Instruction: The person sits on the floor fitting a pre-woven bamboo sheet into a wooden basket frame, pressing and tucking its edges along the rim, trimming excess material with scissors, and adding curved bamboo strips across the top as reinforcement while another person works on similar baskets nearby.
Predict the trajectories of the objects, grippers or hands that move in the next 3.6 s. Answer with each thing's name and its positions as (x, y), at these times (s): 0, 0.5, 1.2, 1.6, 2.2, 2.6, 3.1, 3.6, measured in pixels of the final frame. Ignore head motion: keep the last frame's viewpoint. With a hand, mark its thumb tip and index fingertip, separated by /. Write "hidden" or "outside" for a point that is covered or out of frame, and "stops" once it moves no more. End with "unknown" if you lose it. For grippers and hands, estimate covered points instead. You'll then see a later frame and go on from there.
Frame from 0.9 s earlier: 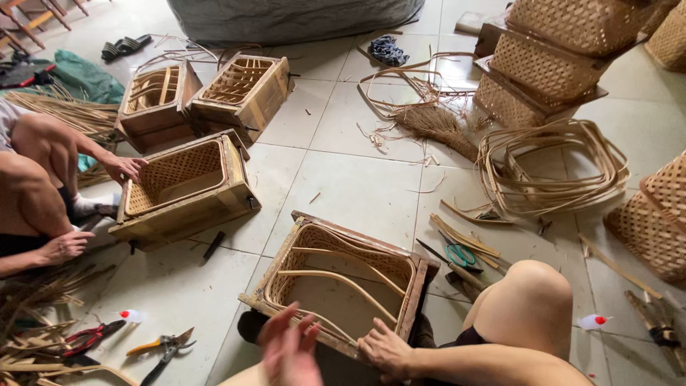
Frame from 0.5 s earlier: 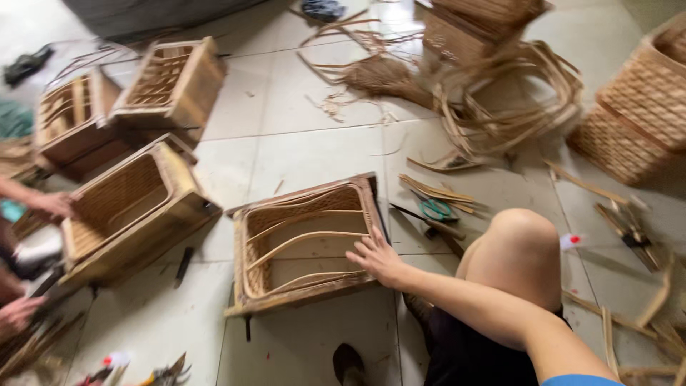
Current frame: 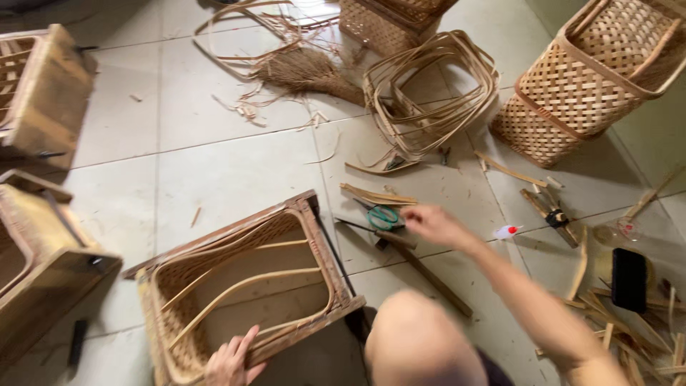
wooden frame with woven bamboo basket: (244, 291) (262, 307) (267, 309) (268, 309) (265, 315) (270, 321) (276, 312) (273, 313)
wooden-handled knife: (378, 234) (393, 232) (424, 214) stops
wooden-handled hammer: (422, 272) (422, 272) (409, 264) (371, 258) (419, 274) (406, 273) (406, 273) hidden
short flat bamboo strip: (378, 195) (378, 195) (378, 195) (378, 195) (378, 195) (367, 199) (344, 177) (304, 261)
left hand: (261, 364)/(256, 318) (320, 376)/(299, 341) (333, 356)/(306, 325) (333, 354)/(311, 323) (336, 369)/(315, 335) (345, 362)/(325, 331) (346, 353)/(328, 328) (344, 347)/(329, 328)
right hand: (401, 223)/(395, 211) (417, 248)/(418, 232) (404, 267)/(412, 252) (402, 281)/(398, 266) (427, 287)/(423, 262) (367, 214)/(366, 198) (331, 176)/(335, 174) (290, 212)/(295, 225)

